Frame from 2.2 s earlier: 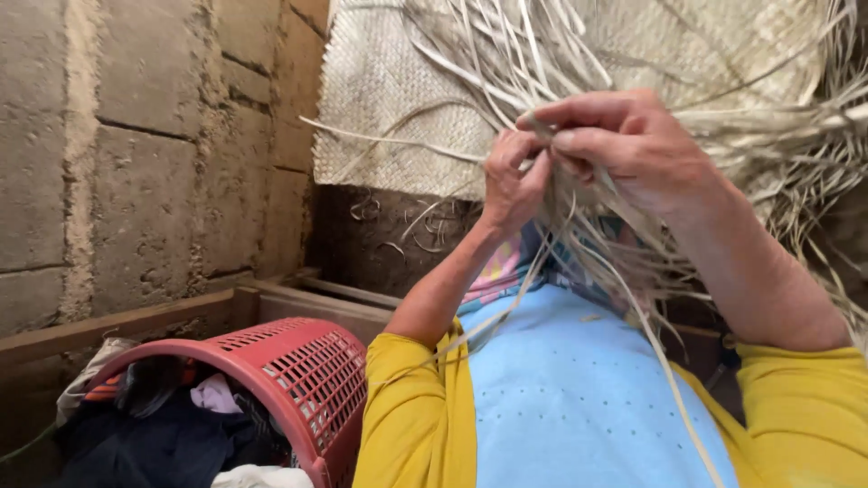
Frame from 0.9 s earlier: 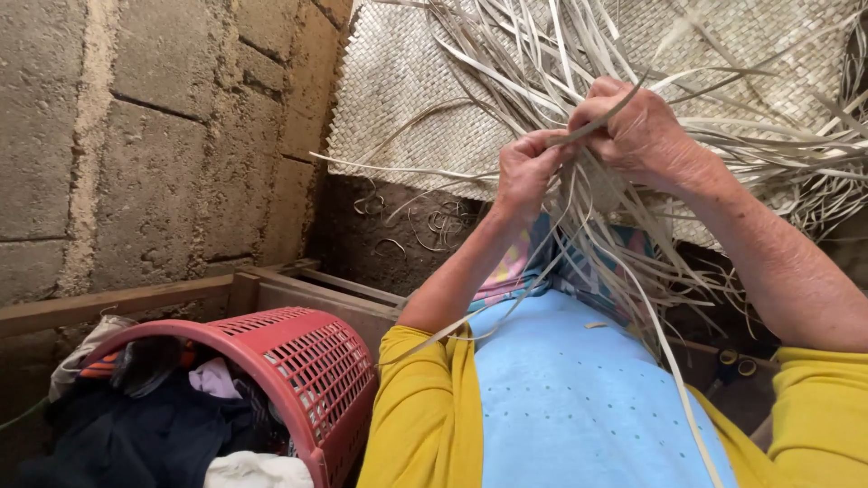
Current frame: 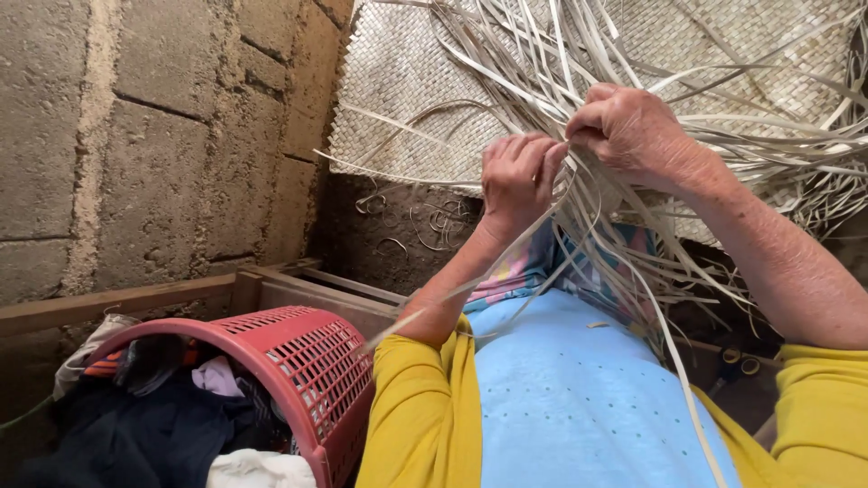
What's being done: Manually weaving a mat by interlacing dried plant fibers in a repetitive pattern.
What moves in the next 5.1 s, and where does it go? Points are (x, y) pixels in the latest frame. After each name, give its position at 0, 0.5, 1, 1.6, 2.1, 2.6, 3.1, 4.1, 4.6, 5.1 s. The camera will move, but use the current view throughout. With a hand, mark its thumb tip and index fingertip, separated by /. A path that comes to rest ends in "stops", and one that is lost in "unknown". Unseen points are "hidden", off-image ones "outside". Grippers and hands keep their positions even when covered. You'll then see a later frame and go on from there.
partly woven piece with loose dried fiber strips: (594, 169) (595, 169) (599, 166) (600, 170) (604, 158) (604, 143) (605, 161) (606, 150) (604, 152) (621, 159)
left hand: (565, 150)/(557, 148) (567, 151)/(567, 147) (578, 143)/(581, 139) (577, 146)/(577, 134) (586, 140)/(587, 137) (587, 139)/(585, 130) (583, 141)/(588, 136) (582, 131)/(580, 127) (530, 187)/(527, 221) (652, 32)/outside
right hand: (574, 137)/(571, 136) (560, 123)/(572, 134) (571, 114)/(577, 126) (574, 134)/(579, 141) (592, 141)/(593, 137) (599, 169)/(600, 165) (602, 139)/(582, 135) (587, 200)/(616, 206) (556, 209)/(604, 211) (572, 226)/(589, 232)

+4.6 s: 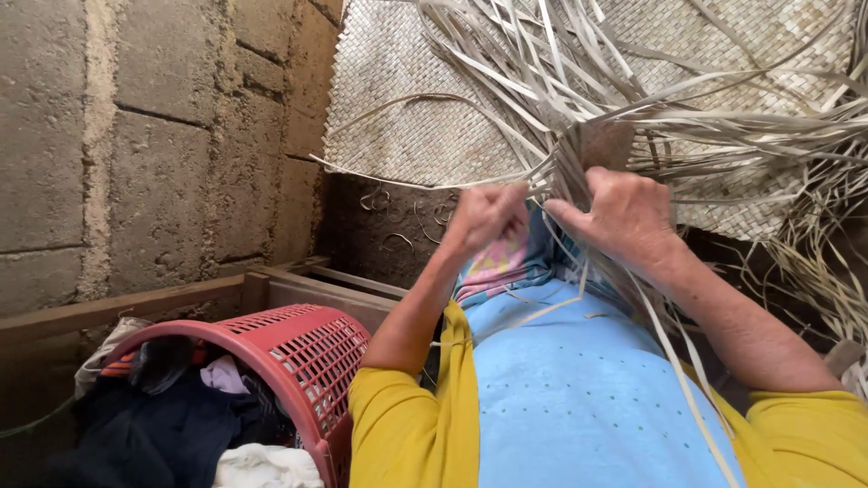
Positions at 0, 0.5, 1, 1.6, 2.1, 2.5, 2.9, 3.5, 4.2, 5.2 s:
partly woven piece with loose dried fiber strips: (597, 142) (615, 148) (624, 141) (630, 148) (622, 132) (628, 148) (625, 146) (624, 142) stops
left hand: (523, 181)/(523, 215) (636, 17)/outside (566, 150)/(573, 142) (598, 151)/(594, 153) (609, 165)/(605, 158) (596, 162)/(601, 164) (605, 168)/(606, 162) (601, 159)/(580, 154) (590, 169)/(582, 159) (587, 168)/(591, 158)
right hand: (550, 202)/(601, 202) (570, 218)/(588, 224) (581, 197)/(601, 208) (629, 220)/(633, 189) (554, 168)/(550, 166) (627, 177)/(632, 180) (609, 175)/(614, 179) (609, 179)/(617, 171) (608, 176)/(618, 168) (613, 199)/(630, 174)

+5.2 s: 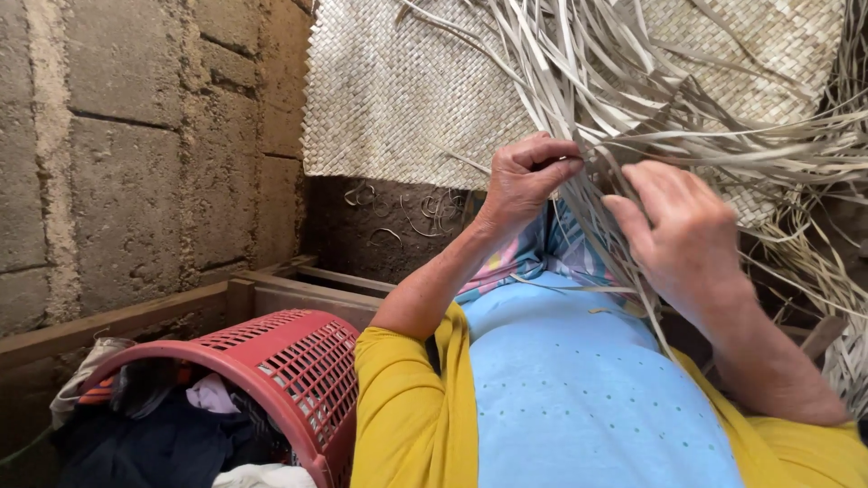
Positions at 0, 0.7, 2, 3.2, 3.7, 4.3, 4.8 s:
partly woven piece with loose dried fiber strips: (613, 133) (606, 146) (616, 139) (634, 145) (642, 147) stops
left hand: (581, 163)/(584, 153) (583, 162)/(583, 155) (592, 161)/(592, 151) (604, 173)/(609, 169) (612, 178)/(617, 174) (618, 182)/(622, 176) (609, 172)/(617, 170)
right hand: (609, 196)/(626, 169) (575, 130)/(575, 128) (590, 177)/(583, 170) (647, 160)/(646, 151) (644, 173)/(653, 173) (633, 194)/(638, 198) (609, 228)/(606, 221)

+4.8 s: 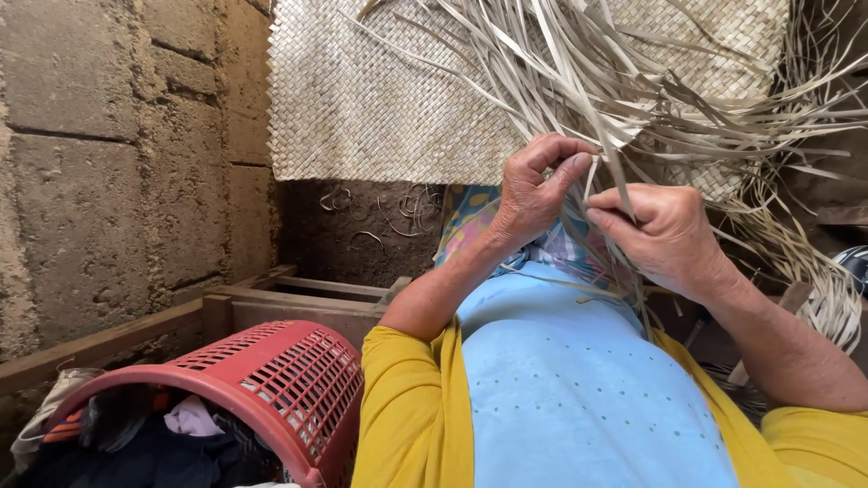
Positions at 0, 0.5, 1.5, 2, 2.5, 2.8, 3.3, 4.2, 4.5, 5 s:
partly woven piece with loose dried fiber strips: (617, 133) (618, 132) (621, 134) (620, 133) (621, 142) (626, 136) (629, 135) (600, 113) (603, 108) (614, 116)
left hand: (585, 157)/(593, 154) (590, 170)/(593, 164) (599, 168)/(602, 164) (592, 173)/(597, 168) (591, 167)/(588, 178) (593, 168)/(589, 175) (597, 148)/(594, 154) (574, 131)/(580, 118) (526, 56)/(513, 47) (587, 156)/(587, 151)
right hand: (590, 212)/(586, 205) (619, 150)/(586, 139) (611, 188)/(608, 185) (624, 158)/(598, 142) unknown

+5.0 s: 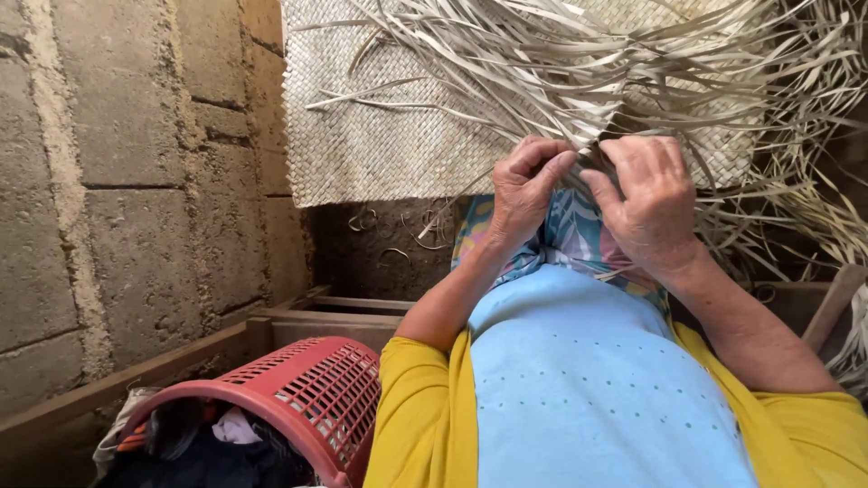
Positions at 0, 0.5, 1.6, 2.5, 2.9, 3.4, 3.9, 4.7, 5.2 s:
partly woven piece with loose dried fiber strips: (597, 115) (602, 118) (600, 116) (588, 125) (579, 125) (575, 130) (570, 126) stops
left hand: (574, 156)/(574, 151) (576, 152)/(578, 155) (575, 163)/(572, 162) (550, 178)/(540, 167) (549, 164)/(546, 159) (555, 175)/(554, 167) (550, 172)/(553, 162) (553, 166)/(555, 156) (550, 161)/(550, 157)
right hand: (585, 173)/(604, 149) (583, 176)/(587, 182) (547, 191)/(549, 176) (561, 178)/(567, 179) (559, 174)/(564, 173) (559, 184)/(562, 186) (547, 143)/(544, 144) (553, 140)/(547, 139) (558, 167)/(561, 172)

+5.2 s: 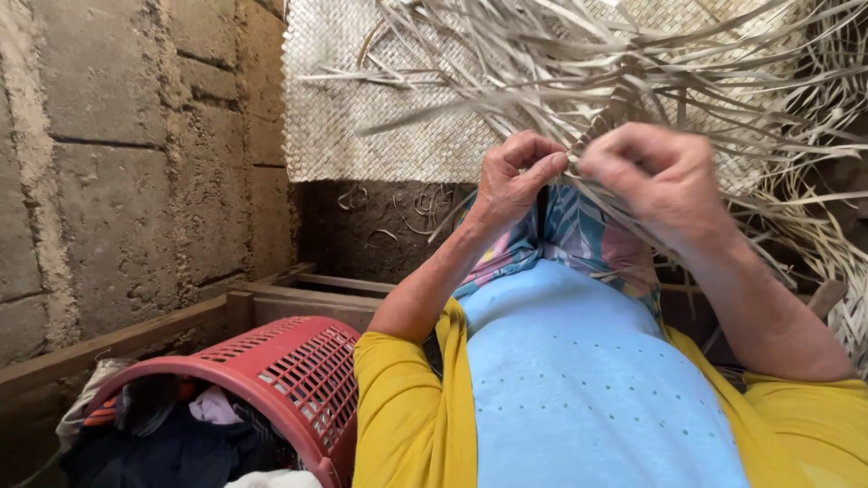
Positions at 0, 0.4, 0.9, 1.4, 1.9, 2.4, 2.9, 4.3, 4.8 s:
partly woven piece with loose dried fiber strips: (599, 119) (598, 127) (597, 126) (592, 123) (600, 121) (594, 130) (596, 129) (602, 91) (602, 94)
left hand: (567, 159)/(568, 154) (566, 160)/(569, 153) (563, 163)/(563, 168) (566, 167)/(561, 174) (569, 165)/(558, 174) (558, 133)/(559, 123) (570, 164)/(559, 162) (573, 134)/(567, 129) (578, 138)/(574, 141)
right hand: (580, 167)/(583, 173) (578, 182)/(581, 177) (593, 168)/(571, 164) (583, 168)/(584, 148) (621, 241)/(552, 233) (582, 209)/(582, 204) (554, 206)/(577, 190) (575, 138)/(569, 112) (577, 148)/(585, 125)

